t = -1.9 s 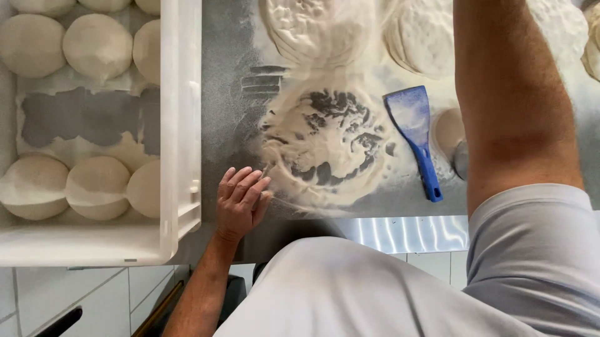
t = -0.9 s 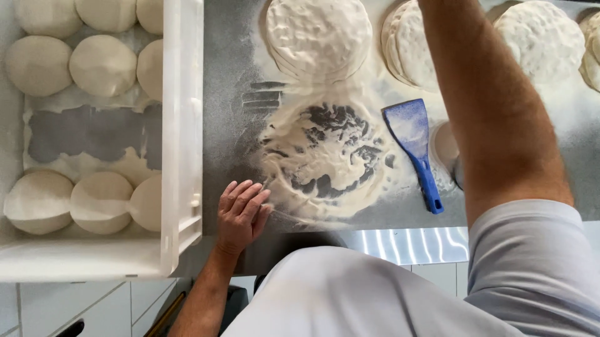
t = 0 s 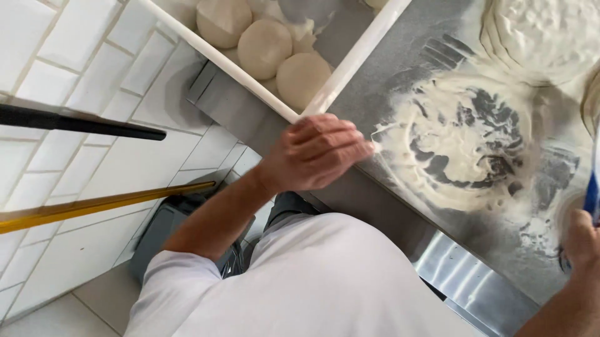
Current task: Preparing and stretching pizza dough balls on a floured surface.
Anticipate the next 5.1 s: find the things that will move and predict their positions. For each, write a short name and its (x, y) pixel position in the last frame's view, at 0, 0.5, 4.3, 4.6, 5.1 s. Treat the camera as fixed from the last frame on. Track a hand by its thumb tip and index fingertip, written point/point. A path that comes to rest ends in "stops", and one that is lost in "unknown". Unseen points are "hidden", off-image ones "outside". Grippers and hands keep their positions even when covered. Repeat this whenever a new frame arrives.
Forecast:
blue plastic dough scraper: (475, 128) (359, 37) (465, 95) (553, 184) outside
pizza dough ball: (304, 81) (304, 81) (414, 64) (503, 135) (469, 156)
left hand: (362, 157)/(370, 149) (285, 31)/(303, 8) (380, 33)/(388, 18) (452, 136)/(499, 127) (420, 183)/(430, 173)

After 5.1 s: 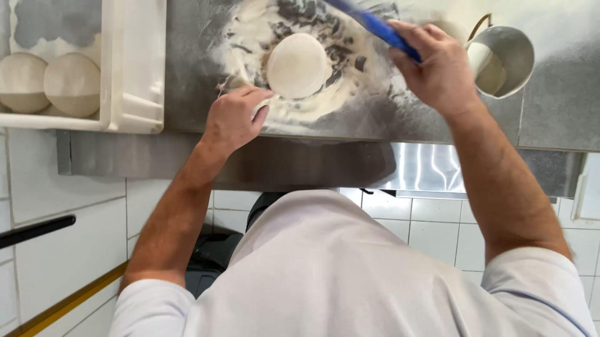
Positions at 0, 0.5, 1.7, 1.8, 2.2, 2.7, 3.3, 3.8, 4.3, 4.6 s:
blue plastic dough scraper: (370, 22) outside outside outside (381, 4) (393, 100) (260, 85) (316, 40) (401, 29) (378, 31)
left hand: (268, 107)/(270, 94) (238, 18)/outside outside outside (214, 32)/(227, 22) (230, 73)/(221, 50) (261, 65)/(258, 43) (283, 14)/(294, 9) (260, 59)/(254, 43) (269, 80)/(280, 78)
right hand: (393, 52)/(394, 31) (477, 26)/(480, 0) outside (371, 9)/outside (427, 31)/(433, 9) (445, 129)/(442, 111) (299, 122)/(299, 104) (371, 96)/(374, 69) (414, 91)/(429, 79) (360, 61)/(367, 39)

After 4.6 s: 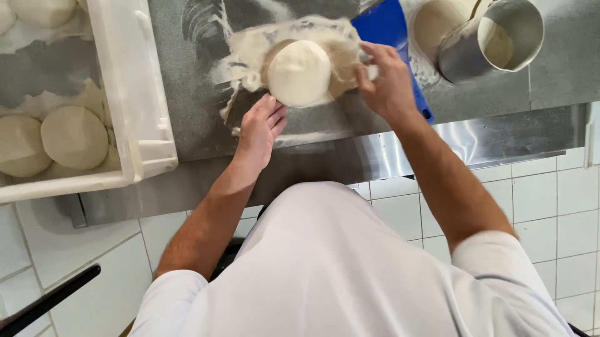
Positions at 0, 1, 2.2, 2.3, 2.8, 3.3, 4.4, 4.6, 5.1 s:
pizza dough ball: (299, 73) (298, 52) (297, 67) (306, 61) (298, 59) (298, 61) (301, 53) (299, 59) (305, 59)
left hand: (269, 100)/(278, 94) (297, 98)/(294, 79) (289, 86)/(294, 62) (292, 92)/(297, 68) (288, 110)/(294, 81) (290, 90)/(284, 70) (300, 101)/(308, 76) (294, 107)/(301, 84) (280, 83)/(276, 60)
right hand: (359, 68)/(363, 45) (316, 101)/(310, 76) (318, 94)/(310, 66) (321, 94)/(312, 68) (317, 107)/(307, 80) (319, 101)/(309, 79) (328, 103)/(318, 78) (325, 113)/(310, 85) (324, 95)/(316, 70)

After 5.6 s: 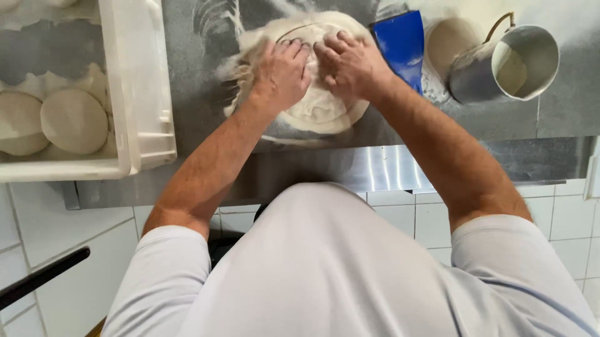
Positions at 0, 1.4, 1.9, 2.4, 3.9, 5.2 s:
pizza dough ball: (315, 73) (314, 56) (315, 69) (320, 71) (320, 79) (319, 68)
left hand: (310, 60)/(304, 46) (289, 95)/(287, 73) (305, 56)/(302, 31) (300, 88)/(309, 68) (278, 96)/(281, 80) (317, 83)/(313, 52)
right hand: (323, 68)/(318, 38) (341, 107)/(330, 90) (329, 67)/(326, 38) (326, 52)/(317, 28) (487, 57)/(490, 50) (328, 74)/(325, 51)

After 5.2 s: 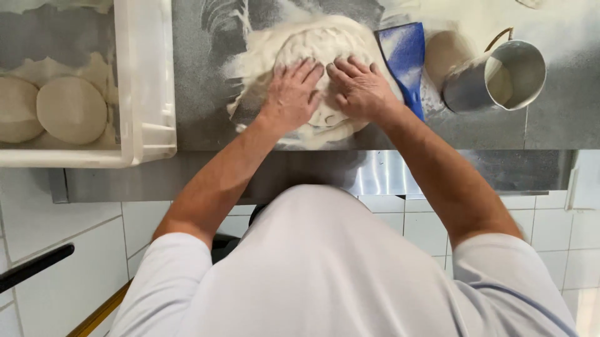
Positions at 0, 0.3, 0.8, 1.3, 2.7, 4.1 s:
pizza dough ball: (323, 75) (321, 84) (324, 63) (324, 73) stops
left hand: (321, 89)/(318, 59) (322, 69)/(318, 47) (324, 88)/(328, 67) (309, 113)/(320, 87) (310, 58)/(301, 42) (304, 109)/(301, 84)
right hand: (331, 80)/(329, 59) (329, 75)/(329, 55) (345, 89)/(338, 70) (342, 132)/(335, 100) (349, 68)/(348, 31) (335, 119)/(327, 92)

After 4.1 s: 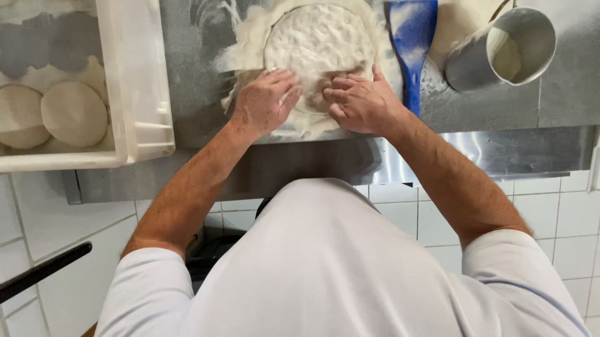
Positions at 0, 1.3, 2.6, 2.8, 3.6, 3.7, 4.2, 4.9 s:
pizza dough ball: (319, 56) (312, 52) (359, 42) (351, 21) (314, 48) (314, 41) (313, 46) (306, 38)
left hand: (297, 93)/(293, 66) (296, 111)/(291, 71) (413, 58)/(425, 26) (342, 7)/outside (283, 61)/(278, 37) (309, 83)/(308, 55) (309, 53)/(312, 24) (307, 78)/(317, 51)
right hand: (331, 102)/(322, 73) (319, 42)/(298, 14) (331, 35)/(332, 9) (329, 36)/(330, 6) (367, 52)/(368, 19) (343, 72)/(341, 39) (326, 51)/(325, 25) (334, 87)/(323, 50)

